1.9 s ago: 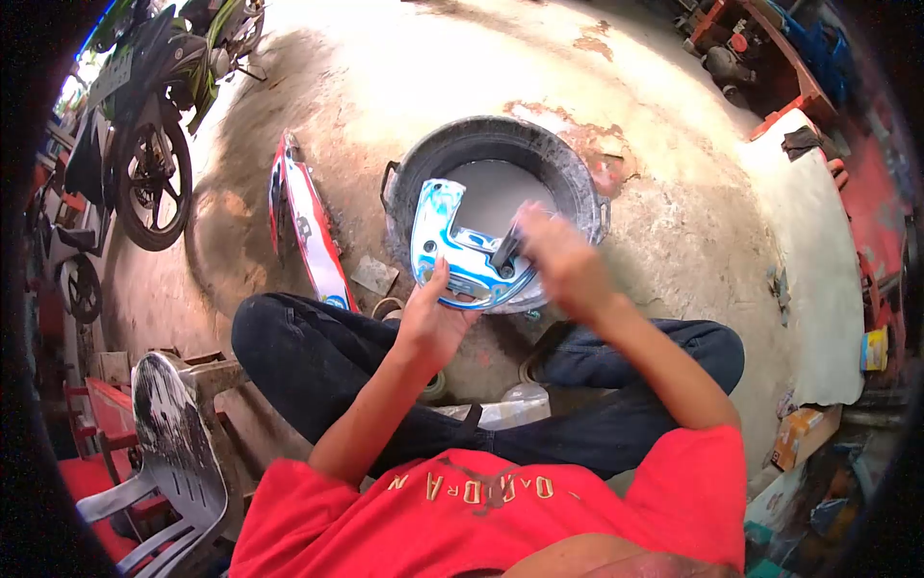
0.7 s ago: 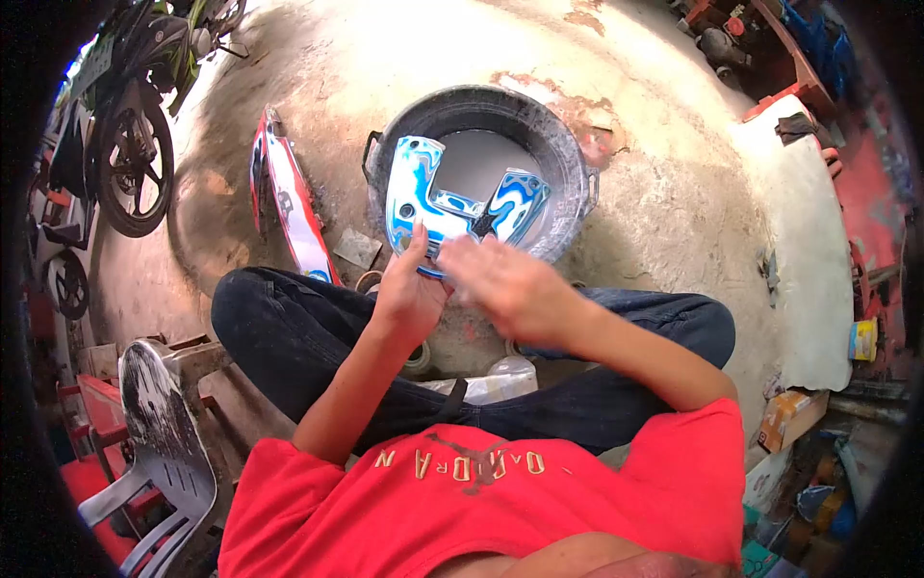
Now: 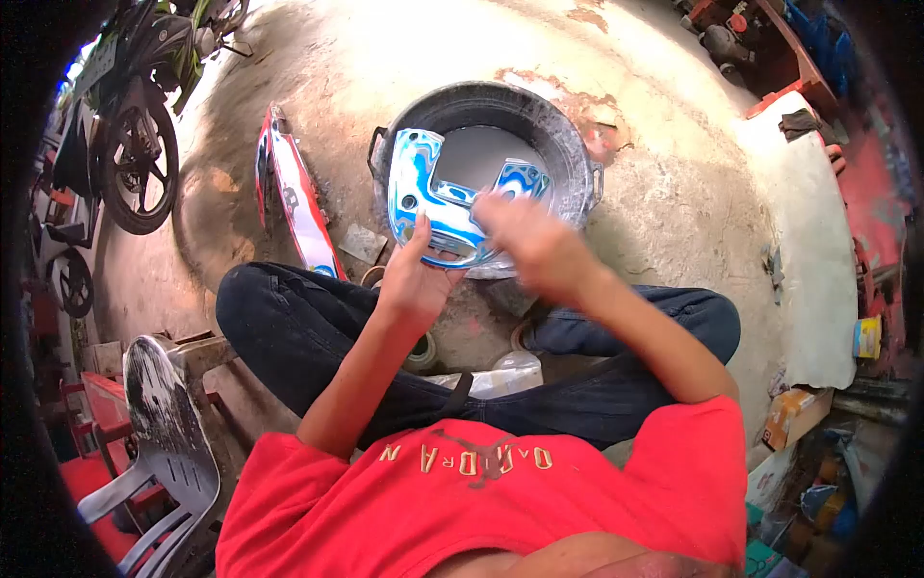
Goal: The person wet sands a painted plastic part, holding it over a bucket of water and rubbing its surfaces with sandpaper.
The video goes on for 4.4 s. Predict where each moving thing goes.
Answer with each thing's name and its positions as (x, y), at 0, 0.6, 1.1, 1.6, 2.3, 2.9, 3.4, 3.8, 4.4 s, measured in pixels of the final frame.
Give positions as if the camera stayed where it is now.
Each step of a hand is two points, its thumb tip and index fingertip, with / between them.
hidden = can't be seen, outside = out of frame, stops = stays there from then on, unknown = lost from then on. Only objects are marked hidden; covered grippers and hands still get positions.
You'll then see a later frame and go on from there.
dark folded sandpaper: (478, 214) (454, 258) (533, 171) (457, 265) (515, 175) hidden hidden hidden (444, 261)
right hand: (504, 245)/(486, 207) (494, 259)/(469, 230) (551, 193)/(538, 153) (497, 270)/(468, 239) (520, 222)/(499, 188) (505, 247)/(475, 217) (494, 252)/(468, 220) (481, 251)/(467, 215) (485, 264)/(456, 233)

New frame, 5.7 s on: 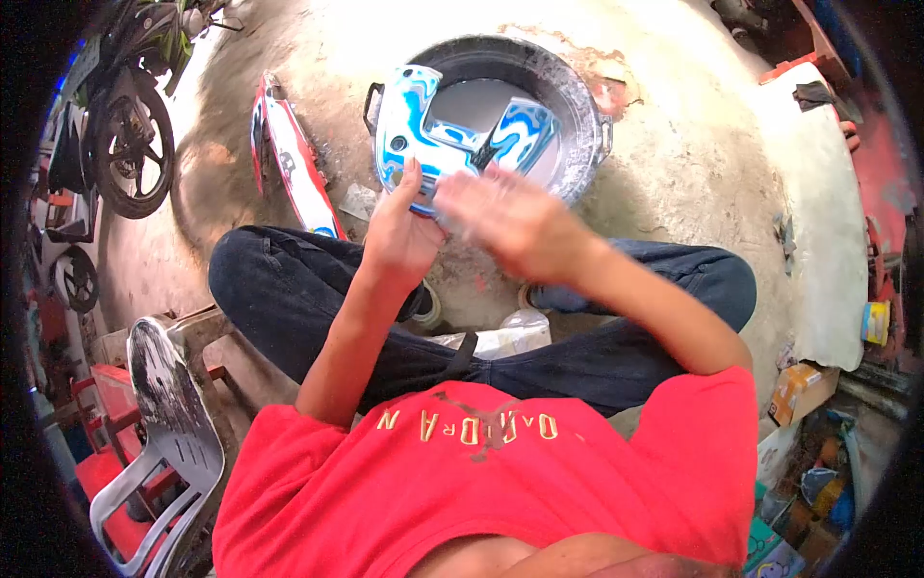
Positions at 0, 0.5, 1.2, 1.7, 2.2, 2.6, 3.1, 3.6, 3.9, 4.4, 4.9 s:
blue and white U-shaped plastic part: (442, 156) (452, 163) (491, 186) (483, 137) (493, 194) (497, 138) (500, 199) (477, 134) (473, 134) (475, 182) (468, 176)
dark folded sandpaper: hidden hidden hidden (436, 197) (435, 202) (434, 206) (520, 72) (425, 204) hidden hidden hidden
left hand: (410, 157)/(433, 142) (414, 157)/(440, 141) (487, 200)/(493, 191) (479, 211)/(487, 192) (492, 224)/(501, 206) (482, 223)/(484, 184) (500, 237)/(503, 212) (477, 208)/(486, 188) (474, 211)/(481, 190) (470, 206)/(478, 181) (468, 205)/(477, 181)
right hand: (482, 218)/(451, 183) (513, 164)/(495, 124) (526, 125)/(497, 90) (490, 217)/(446, 184) (534, 134)/(507, 93) (488, 223)/(437, 200) (536, 117)/(509, 70) (481, 220)/(432, 192) (485, 202)/(452, 163) (511, 143)/(481, 102) (502, 172)/(470, 128)

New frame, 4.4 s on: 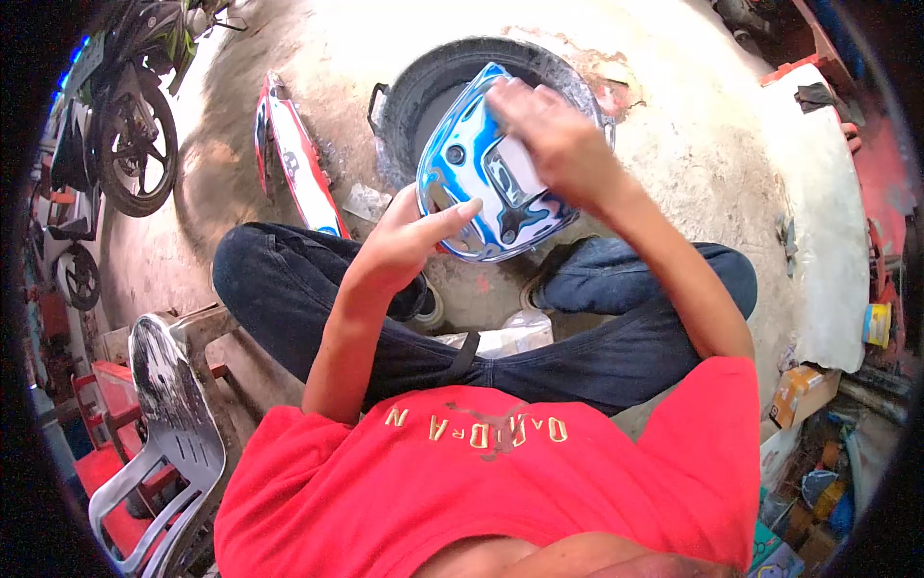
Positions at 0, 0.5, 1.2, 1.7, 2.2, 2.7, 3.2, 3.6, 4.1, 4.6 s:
blue and white U-shaped plastic part: (479, 181) (473, 175) (483, 185) (465, 133) (456, 175) (498, 187) (466, 134) (482, 178) (460, 131) (429, 158)
dark folded sandpaper: hidden hidden (500, 93) (446, 192) (439, 199) (433, 206) (426, 213) (426, 208) (426, 203) (467, 181)
left hand: (475, 204)/(483, 180) (473, 203)/(482, 180) (479, 209)/(488, 189) (475, 206)/(484, 182) (487, 211)/(492, 190) (495, 212)/(501, 190) (478, 205)/(485, 181) (481, 210)/(486, 181) (481, 217)/(487, 183) (462, 197)/(461, 150)
right hand: (515, 143)/(486, 102) (507, 171)/(475, 127) (532, 120)/(505, 82) (493, 193)/(453, 161) (495, 185)/(460, 145) (536, 117)/(508, 72) (475, 223)/(431, 198) (513, 146)/(484, 109) (473, 230)/(431, 190) (493, 193)/(455, 149)

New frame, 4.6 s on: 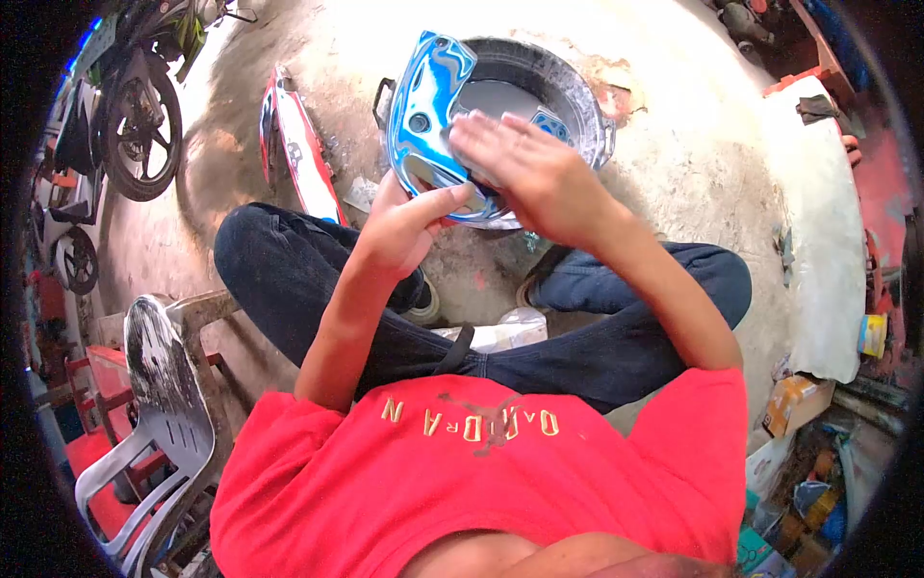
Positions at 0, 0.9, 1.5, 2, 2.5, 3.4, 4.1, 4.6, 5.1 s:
blue and white U-shaped plastic part: (433, 144) (419, 125) (429, 127) (429, 133) (458, 147) (448, 145) (432, 137) stops
dark folded sandpaper: (469, 168) (466, 119) hidden hidden (473, 118) hidden (454, 141) (466, 153) (471, 157)
left hand: (463, 183)/(464, 139) (408, 149)/(415, 115) (399, 140)/(422, 116) (404, 140)/(425, 119) (471, 176)/(480, 152) (478, 177)/(484, 159) (467, 172)/(475, 156) (440, 156)/(446, 141) (444, 159)/(452, 147)
right hand: (493, 180)/(459, 136) (515, 147)/(475, 115) (532, 123)/(499, 85) (508, 170)/(471, 138) (482, 147)/(481, 98) (476, 153)/(468, 103) (466, 176)/(458, 130) (493, 165)/(474, 121) (486, 180)/(475, 141)

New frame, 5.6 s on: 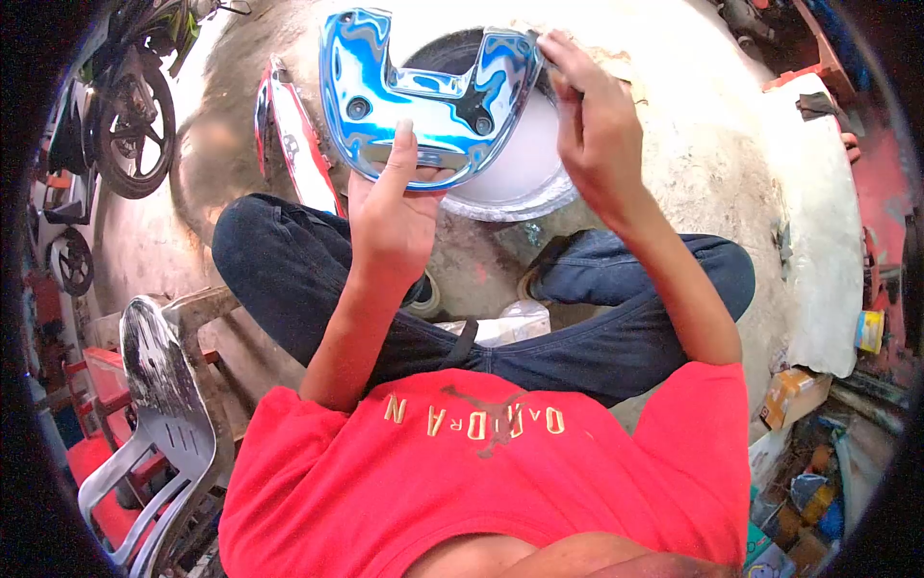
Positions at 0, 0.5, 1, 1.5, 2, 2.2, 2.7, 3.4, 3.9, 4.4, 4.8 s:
blue and white U-shaped plastic part: (429, 116) (430, 120) (438, 142) (456, 140) (433, 148) (465, 142) (471, 138) (476, 122) (455, 103) (490, 62) (473, 57)
dark folded sandpaper: (543, 51) (440, 189) (477, 129) (500, 94) (439, 186) (455, 160) (494, 105) (512, 92) (445, 160) (530, 47) (509, 63)
left hand: (400, 129)/(406, 102) (410, 128)/(431, 104) (396, 128)/(438, 111) (417, 136)/(427, 111) (378, 133)/(426, 114) (385, 125)/(435, 103) (430, 134)/(447, 104) (408, 134)/(436, 97) (379, 91)/(421, 66) (460, 49)/(476, 42) (467, 65)/(487, 41)
right hand: (552, 86)/(546, 43) (484, 195)/(447, 161) (497, 161)/(479, 120) (533, 123)/(512, 75) (500, 199)/(450, 162) (532, 145)/(502, 102) (521, 145)/(504, 103) (530, 141)/(510, 91) (508, 162)/(469, 125) (560, 42)/(539, 11) (551, 87)/(513, 49)

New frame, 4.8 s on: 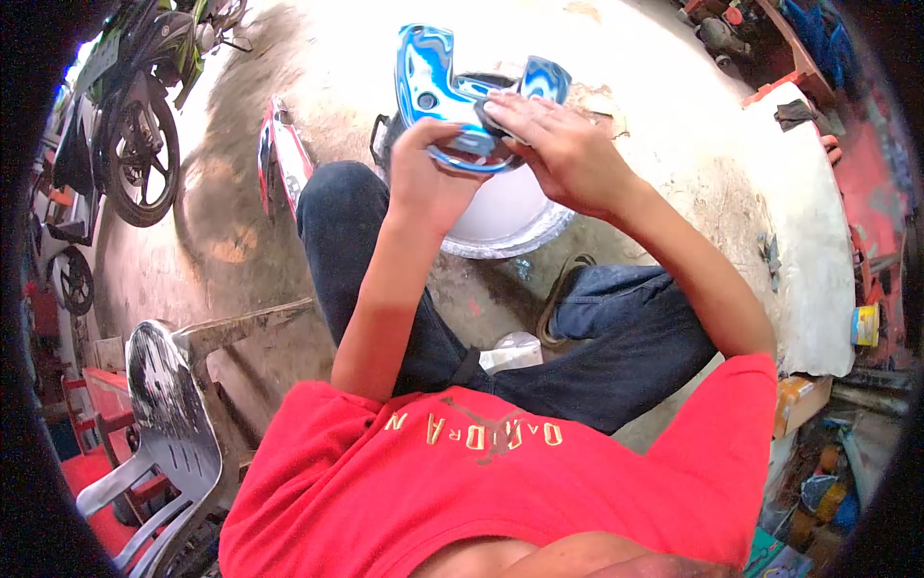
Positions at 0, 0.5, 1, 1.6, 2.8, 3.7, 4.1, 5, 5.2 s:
blue and white U-shaped plastic part: (459, 113) (474, 100) (455, 97) (439, 118) (448, 131) (421, 156) (423, 155) (427, 128) (428, 123)
dark folded sandpaper: (489, 118) (513, 93) hidden hidden (534, 96) (487, 215) (495, 207) (469, 111) hidden
left hand: (454, 121)/(471, 97) (472, 109)/(483, 94) (421, 93)/(442, 83) (405, 112)/(421, 98) (421, 124)/(431, 113) (414, 149)/(413, 140) (414, 147)/(413, 137) (400, 126)/(419, 114) (403, 126)/(426, 115)
right hand: (526, 137)/(492, 106) (534, 118)/(507, 84) (528, 102)/(505, 73) (532, 99)/(516, 69) (536, 99)/(540, 98) (487, 210)/(490, 207) (491, 207)/(497, 207) (493, 129)/(471, 104) (477, 152)/(452, 131)

